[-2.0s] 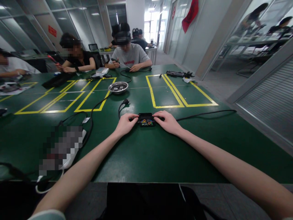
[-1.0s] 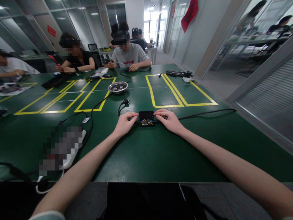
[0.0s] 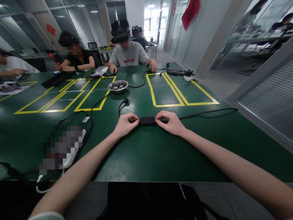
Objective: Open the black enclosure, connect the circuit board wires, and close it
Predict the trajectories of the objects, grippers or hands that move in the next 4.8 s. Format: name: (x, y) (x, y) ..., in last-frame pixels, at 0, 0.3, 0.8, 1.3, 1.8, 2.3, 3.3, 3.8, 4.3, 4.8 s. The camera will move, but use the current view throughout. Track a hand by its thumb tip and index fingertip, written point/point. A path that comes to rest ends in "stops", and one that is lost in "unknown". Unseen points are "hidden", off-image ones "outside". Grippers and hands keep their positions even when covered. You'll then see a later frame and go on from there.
black enclosure lid: (147, 120) (146, 120) (148, 120) (148, 122) (149, 123) (152, 125) (151, 124) (150, 125) (154, 127) (162, 106)
black enclosure base: (147, 125) (147, 125) (148, 124) (148, 127) (149, 126) (152, 129) (151, 128) (150, 128) (154, 130) (162, 109)
left hand: (138, 120)/(139, 122) (138, 120)/(140, 120) (144, 124)/(144, 118) (144, 129)/(141, 124) (148, 128)/(147, 123) (149, 130)/(153, 120) (150, 130)/(149, 123) (150, 131)/(149, 122) (151, 133)/(151, 125) (150, 129)/(155, 114)
right hand: (156, 120)/(156, 122) (154, 122)/(152, 118) (154, 125)/(152, 119) (155, 128)/(151, 122) (151, 127)/(149, 123) (154, 118)/(151, 121) (152, 130)/(150, 124) (152, 129)/(150, 125) (154, 134)/(156, 128) (166, 108)/(172, 109)

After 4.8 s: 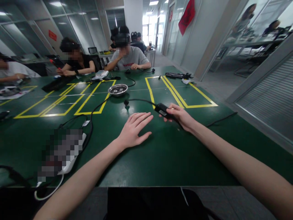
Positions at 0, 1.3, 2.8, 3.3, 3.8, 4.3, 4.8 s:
black enclosure lid: (162, 108) (192, 101) hidden hidden hidden hidden (147, 121)
black enclosure base: (162, 112) (192, 104) hidden (198, 103) (190, 106) (152, 145) (150, 138)
circuit board with black power cord: hidden hidden hidden (199, 101) (194, 104) (152, 139) (157, 127)
left hand: (150, 132)/(155, 117) (149, 136)/(154, 127) (149, 138)/(153, 130) (148, 138)/(153, 130) (148, 138)/(153, 131) (152, 146)/(147, 136) (147, 137)/(146, 126)
right hand: (165, 110)/(172, 112) (194, 106)/(195, 102) unknown

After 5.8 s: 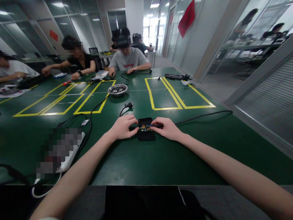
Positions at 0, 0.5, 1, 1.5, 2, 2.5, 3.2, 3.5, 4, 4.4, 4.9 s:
black enclosure lid: (146, 121) (146, 121) (146, 121) (146, 121) (146, 121) (146, 120) (146, 120) (146, 123) (147, 126) (147, 126) (148, 128)
left hand: (139, 128)/(138, 126) (135, 134)/(135, 135) (137, 131)/(138, 131) (138, 130)/(140, 132) (137, 126)/(139, 127) (139, 121)/(139, 122) (138, 122)/(138, 122) (137, 123)/(138, 123) (138, 125)/(140, 124) (143, 129)/(143, 125) (147, 136)/(141, 129)
right hand: (151, 128)/(151, 127) (155, 133)/(154, 135) (156, 129)/(155, 130) (157, 130)/(157, 132) (155, 125)/(155, 128) (153, 121)/(153, 122) (154, 120)/(153, 122) (153, 121)/(155, 124) (153, 127)/(157, 128) (151, 129)/(152, 127) (152, 135)/(151, 128)

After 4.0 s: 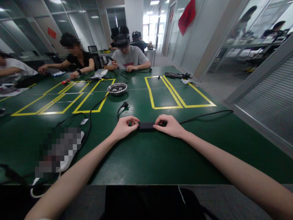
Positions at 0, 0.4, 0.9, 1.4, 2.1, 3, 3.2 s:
black enclosure lid: (146, 125) (146, 125) (148, 128) (148, 129) (150, 127) (151, 132) (153, 137)
black enclosure base: (146, 130) (147, 130) (148, 131) (148, 132) (150, 131) (151, 136) (153, 140)
left hand: (138, 125)/(140, 123) (143, 128)/(143, 125) (147, 135)/(140, 129) (152, 135)/(143, 131) (150, 135)/(149, 125) (150, 137)/(145, 132) (153, 141)/(147, 135)
right hand: (153, 126)/(156, 127) (151, 128)/(152, 127) (152, 134)/(150, 127) (146, 134)/(148, 130) (152, 124)/(148, 122) (152, 138)/(152, 133) (155, 144)/(157, 135)

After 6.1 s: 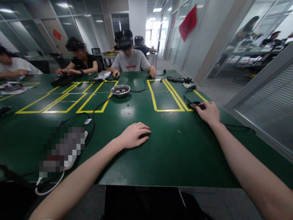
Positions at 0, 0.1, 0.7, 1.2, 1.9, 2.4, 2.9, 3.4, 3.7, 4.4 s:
black enclosure base: (195, 108) (195, 108) (193, 108) (191, 108) (155, 145) (152, 143) (152, 143) (152, 143) (152, 143) (150, 140)
circuit board with black power cord: (196, 105) (197, 105) (195, 105) (194, 106) (152, 138) (151, 134) (151, 133) (149, 132) (148, 130) (148, 137)
left hand: (148, 138)/(151, 134) (148, 138)/(151, 135) (148, 138)/(150, 135) (148, 138)/(150, 136) (152, 144)/(151, 133) (150, 143)/(154, 125) (148, 139)/(151, 128) (149, 137)/(151, 127) (150, 135)/(151, 126) (139, 136)/(139, 138)

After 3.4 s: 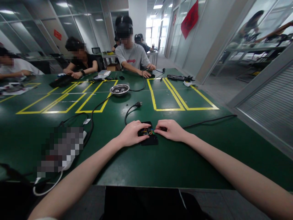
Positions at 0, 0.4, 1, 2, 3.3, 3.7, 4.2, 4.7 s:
black enclosure base: (149, 141) (149, 141) (148, 140) (146, 132) stops
left hand: (148, 137)/(151, 127) (149, 135)/(150, 125) (138, 136)/(138, 137) (138, 130)/(136, 133) (140, 125)/(139, 125) stops
right hand: (154, 131)/(158, 133) (153, 128)/(157, 131) (155, 134)/(157, 137) (156, 131)/(154, 132) (155, 124)/(156, 125) stops

